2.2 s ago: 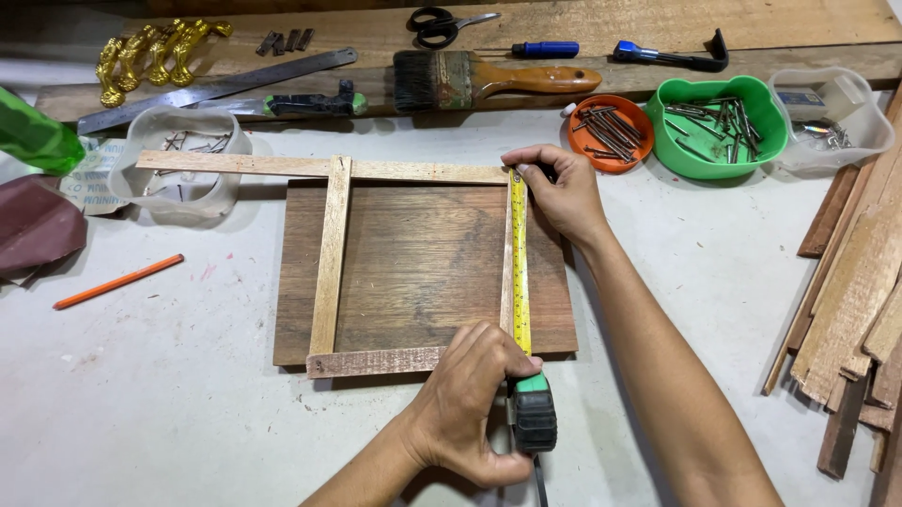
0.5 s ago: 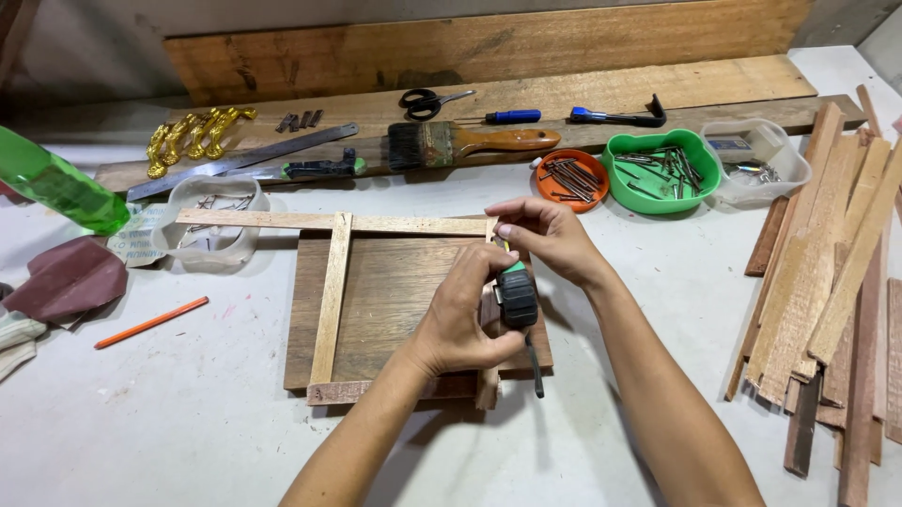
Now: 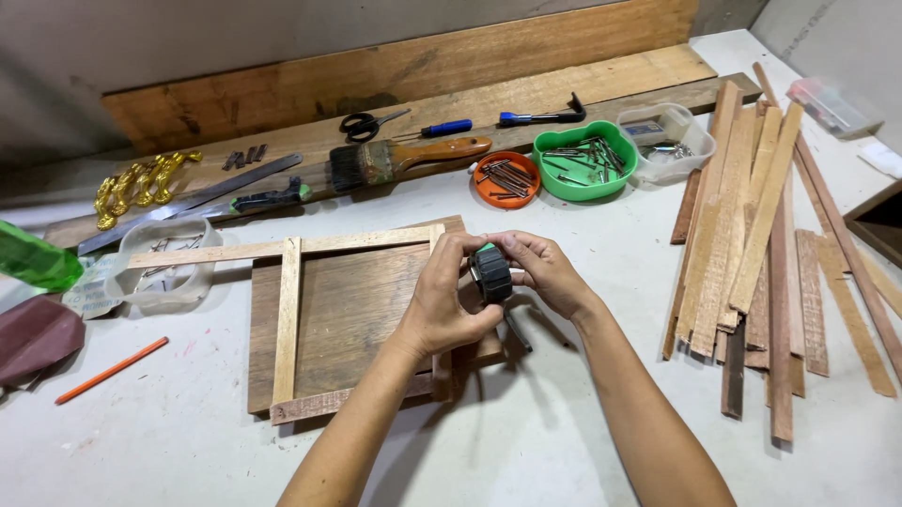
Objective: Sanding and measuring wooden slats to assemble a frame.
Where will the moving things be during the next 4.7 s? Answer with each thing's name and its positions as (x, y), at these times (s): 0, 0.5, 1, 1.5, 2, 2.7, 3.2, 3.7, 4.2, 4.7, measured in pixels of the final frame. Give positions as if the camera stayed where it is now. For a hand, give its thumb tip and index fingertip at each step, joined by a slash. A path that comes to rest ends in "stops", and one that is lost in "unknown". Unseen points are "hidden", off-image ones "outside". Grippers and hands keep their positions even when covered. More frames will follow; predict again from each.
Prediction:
black and green tape measure: (490, 275) (562, 218) (573, 221) (552, 215) (552, 215) (552, 215) (552, 215) hidden hidden hidden
wooden slat frame: (361, 318) (361, 318) (361, 318) (366, 299) (378, 299) (367, 294) (375, 286) stops
left hand: (493, 303)/(484, 244) (570, 238)/(562, 183) (573, 244)/(563, 202) (422, 252)/(409, 229) (264, 351)/(254, 328) (274, 367)/(252, 339) (162, 319)/(151, 301) (55, 227)/(78, 213) (137, 221)/(151, 223) (127, 230)/(139, 224)
right hand: (504, 240)/(484, 245) (579, 213)/(572, 193) (581, 217)/(583, 202) (432, 235)/(429, 216) (287, 375)/(282, 351) (326, 404)/(313, 382) (190, 325)/(168, 302) (142, 207)/(107, 211) (170, 204)/(157, 214) (179, 197)/(156, 204)

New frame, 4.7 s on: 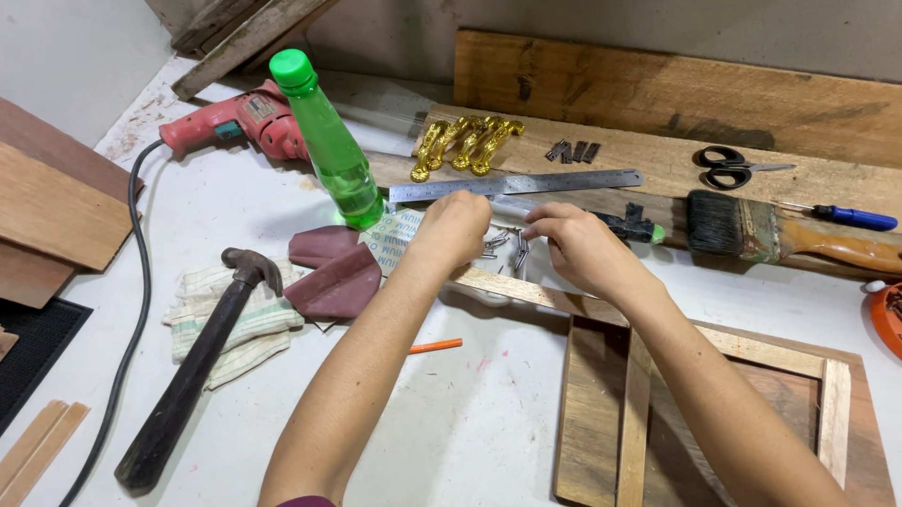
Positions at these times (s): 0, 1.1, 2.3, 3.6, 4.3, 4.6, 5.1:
wooden slat frame: (733, 437) (733, 437) (733, 437) (733, 437) (733, 437) (733, 437) (704, 437)
claw hammer with black handle: (197, 366) (197, 366) (197, 366) (214, 377) (381, 424) (559, 470) (604, 436)
small metal nail: hidden hidden (526, 224) (253, 365) (458, 470) hidden hidden
left hand: (467, 240)/(477, 235) (488, 239)/(514, 232) (511, 230)/(510, 220) (240, 335)/(219, 320) (420, 400)/(389, 390) (621, 472)/(593, 451) (663, 487)/(630, 445)
right hand: (561, 242)/(528, 237) (567, 248)/(531, 240) (533, 238)/(529, 220) (255, 367)/(260, 358) (466, 478)/(449, 458) outside (869, 506)/(880, 481)

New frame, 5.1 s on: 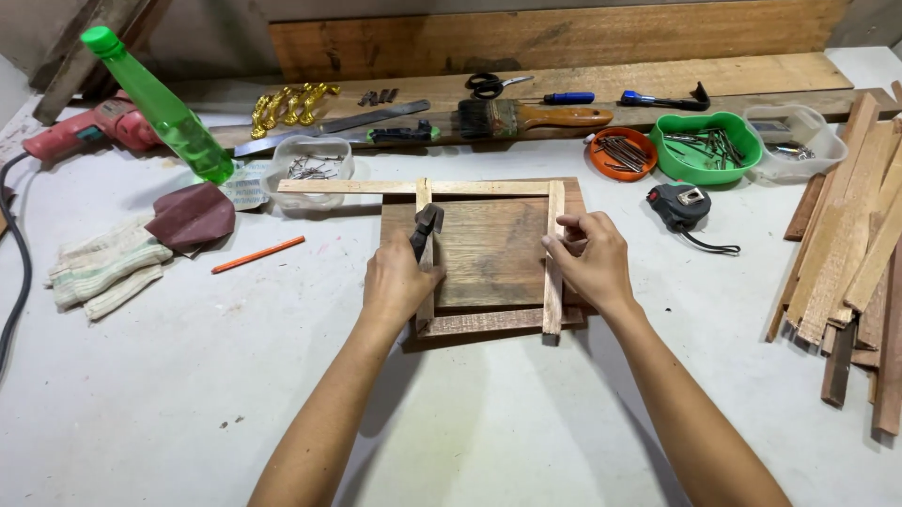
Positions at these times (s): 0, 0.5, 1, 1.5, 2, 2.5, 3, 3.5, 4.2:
claw hammer with black handle: (406, 262) (408, 267) (471, 220) (496, 210) (494, 211) (492, 197) (488, 204) stops
small metal nail: hidden hidden hidden hidden hidden (569, 186) (548, 175) (544, 176) (540, 177)
left hand: (440, 275)/(412, 253) (431, 273)/(409, 257) (495, 201)/(498, 187) (531, 197)/(527, 176) (534, 201)/(524, 179) (524, 189)/(509, 176) (524, 189)/(504, 182) stops
right hand: (550, 237)/(559, 223) (550, 252)/(559, 221) (555, 246)/(571, 219) (562, 240)/(578, 217) (561, 243)/(575, 219) (575, 190)/(567, 175) (553, 171)/(554, 167) (549, 175)/(549, 171) (544, 175)/(547, 172)

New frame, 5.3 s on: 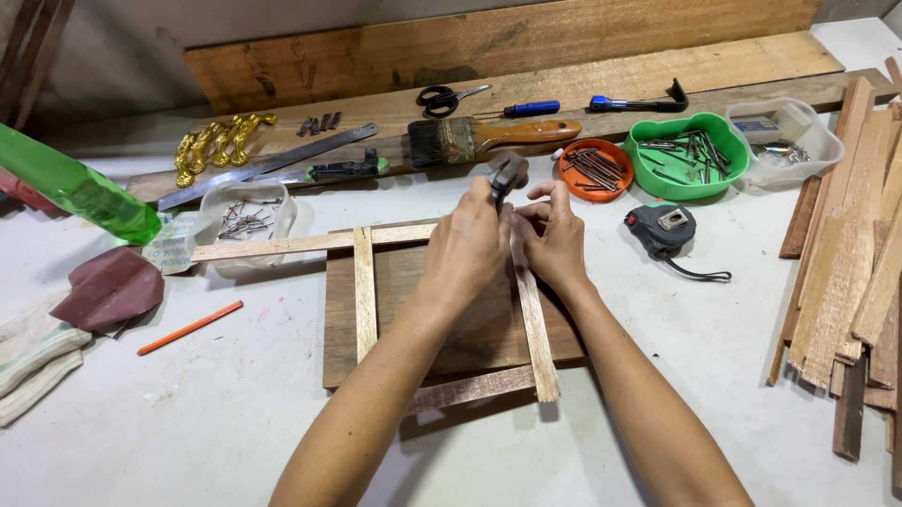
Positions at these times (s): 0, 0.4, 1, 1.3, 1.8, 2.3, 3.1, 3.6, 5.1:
wooden slat frame: (448, 310) (448, 311) (450, 312) (451, 314) (454, 323) stops
claw hammer with black handle: (465, 242) (464, 246) (465, 235) (466, 239) (463, 251) (463, 257) (436, 251) (410, 273) (457, 258)
left hand: (506, 203)/(485, 202) (500, 214)/(480, 208) (503, 207)/(482, 199) (499, 212)/(481, 206) (493, 225)/(479, 218) (492, 233)/(480, 224) (466, 230)/(452, 213) (439, 251)/(439, 226) (490, 216)/(477, 213)
right hand: (515, 214)/(534, 197) (510, 219)/(526, 184) (512, 219)/(539, 182) (513, 220)/(538, 186) (513, 220)/(539, 188) (515, 221)/(538, 191) (516, 224)/(531, 193) (514, 246)/(526, 195) (514, 230)/(515, 225)

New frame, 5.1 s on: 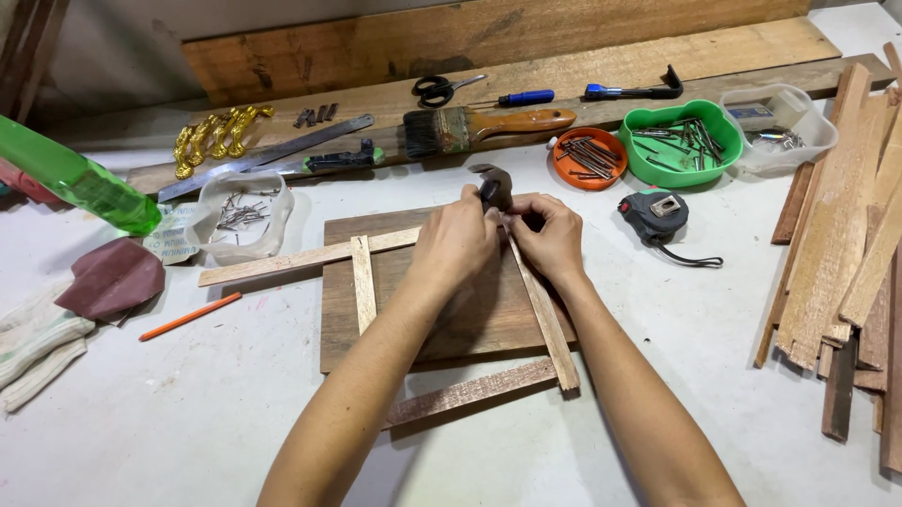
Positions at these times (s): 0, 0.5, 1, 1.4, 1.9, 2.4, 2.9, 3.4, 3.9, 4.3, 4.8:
wooden slat frame: (452, 313) (451, 312) (452, 315) (454, 314) (451, 314) (457, 312) (454, 306) (455, 305) (453, 294) stops
claw hammer with black handle: (454, 244) (453, 233) (453, 234) (457, 250) (404, 264) (400, 263) (399, 257) (387, 297) (427, 366) stops
left hand: (486, 201)/(474, 199) (486, 195)/(471, 192) (487, 200)/(475, 199) (494, 213)/(477, 210) (420, 238)/(427, 216) (420, 236)/(429, 214) (428, 233)/(427, 210) (415, 269)/(423, 245) (483, 389)/(477, 341) (483, 376)/(484, 341) (484, 379)/(486, 338)
right hand: (511, 217)/(512, 212) (507, 218)/(512, 213) (508, 218)/(512, 212) (514, 219)/(511, 210) (499, 226)/(507, 201) (507, 223)/(509, 200) (502, 215)/(508, 196) (526, 236)/(536, 217) (532, 293)/(547, 258) stops

